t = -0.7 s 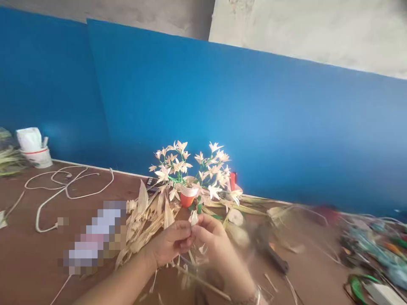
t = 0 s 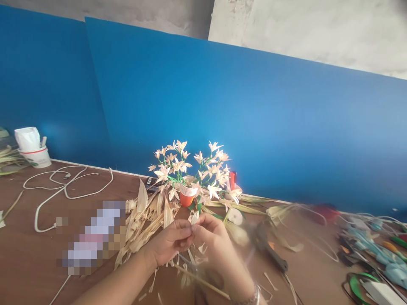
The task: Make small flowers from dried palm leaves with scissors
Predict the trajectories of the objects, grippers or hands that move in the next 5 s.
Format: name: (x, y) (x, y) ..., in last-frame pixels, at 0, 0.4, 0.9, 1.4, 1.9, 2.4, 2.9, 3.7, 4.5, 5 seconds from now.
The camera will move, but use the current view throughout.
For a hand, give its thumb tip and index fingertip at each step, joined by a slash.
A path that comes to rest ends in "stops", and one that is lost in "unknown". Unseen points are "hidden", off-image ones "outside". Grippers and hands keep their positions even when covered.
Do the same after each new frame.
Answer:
small palm-leaf flower: (194, 219) (201, 215) (200, 215) (200, 214) (197, 212) (196, 211) (196, 214) stops
black hot glue gun: (269, 248) (269, 248) (269, 248) (269, 248) (269, 248) (269, 248) (243, 244) (215, 240) (212, 238) (212, 238)
left hand: (193, 229)/(190, 236) (198, 228)/(199, 222) (195, 224)/(196, 227) (194, 224)/(196, 229) (195, 220)/(195, 223) (197, 218)/(197, 223) (198, 222)/(195, 226) stops
right hand: (191, 227)/(196, 228) (197, 219)/(201, 224) (198, 219)/(202, 224) (197, 221)/(200, 226) (193, 221)/(193, 219) (209, 217)/(206, 217) unknown

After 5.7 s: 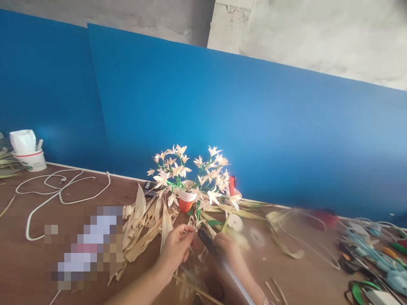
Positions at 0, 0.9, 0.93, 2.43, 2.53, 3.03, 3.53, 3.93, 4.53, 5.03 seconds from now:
small palm-leaf flower: (195, 223) (196, 223) (196, 223) (200, 224) (201, 225) (188, 219) (184, 217) (183, 214) (186, 220) (188, 224)
black hot glue gun: (211, 246) (212, 245) (212, 245) (224, 243) (226, 242) (264, 247) (264, 252) stops
left hand: (197, 230)/(195, 234) (197, 229)/(195, 235) (198, 229)/(195, 235) (201, 233)/(200, 237) (202, 234)/(200, 238) (187, 225)/(185, 228) (183, 223)/(181, 225) (181, 220)/(179, 223) (181, 228)/(182, 230) (186, 232)/(186, 235)
right hand: (213, 253)/(213, 257) (214, 253)/(213, 258) (215, 253)/(213, 258) (213, 246)/(213, 252) (219, 248)/(220, 251) (270, 262)/(263, 240) (191, 248)/(183, 254) (188, 247)/(180, 248) (196, 229)/(188, 228) (195, 228)/(190, 228)

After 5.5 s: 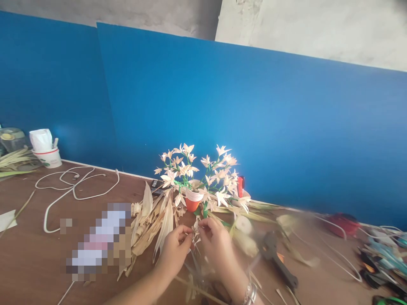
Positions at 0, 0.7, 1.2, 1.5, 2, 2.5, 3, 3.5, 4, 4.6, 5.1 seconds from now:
right hand: (203, 228)/(199, 229) (203, 231)/(199, 232) (203, 232)/(198, 232) (203, 233)/(199, 233) (203, 233)/(199, 235) (203, 233)/(199, 235) (203, 233)/(199, 235) (203, 233)/(199, 235) (218, 232)/(217, 234) (290, 275)/(285, 270) (202, 234)/(201, 237)

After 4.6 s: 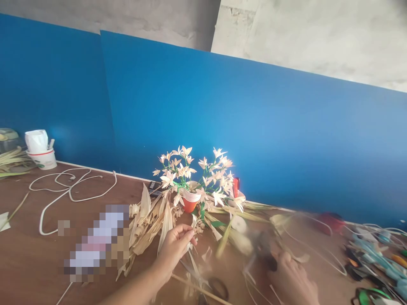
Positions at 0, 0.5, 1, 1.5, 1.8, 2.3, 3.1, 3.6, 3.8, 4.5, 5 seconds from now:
right hand: (282, 271)/(277, 267) (199, 233)/(198, 236) (200, 233)/(199, 238) (201, 230)/(201, 237) (201, 232)/(201, 239) (201, 232)/(200, 239) (199, 232)/(197, 238) (199, 232)/(197, 237) (199, 232)/(196, 237) (284, 277)/(277, 266) (274, 263)/(266, 242)

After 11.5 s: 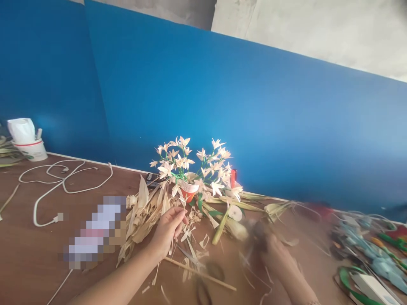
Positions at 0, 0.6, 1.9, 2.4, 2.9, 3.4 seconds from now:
right hand: (269, 250)/(262, 236) (188, 224)/(182, 226) (188, 225)/(183, 226) (188, 227)/(183, 227) (194, 215)/(187, 213) (194, 210)/(189, 212)

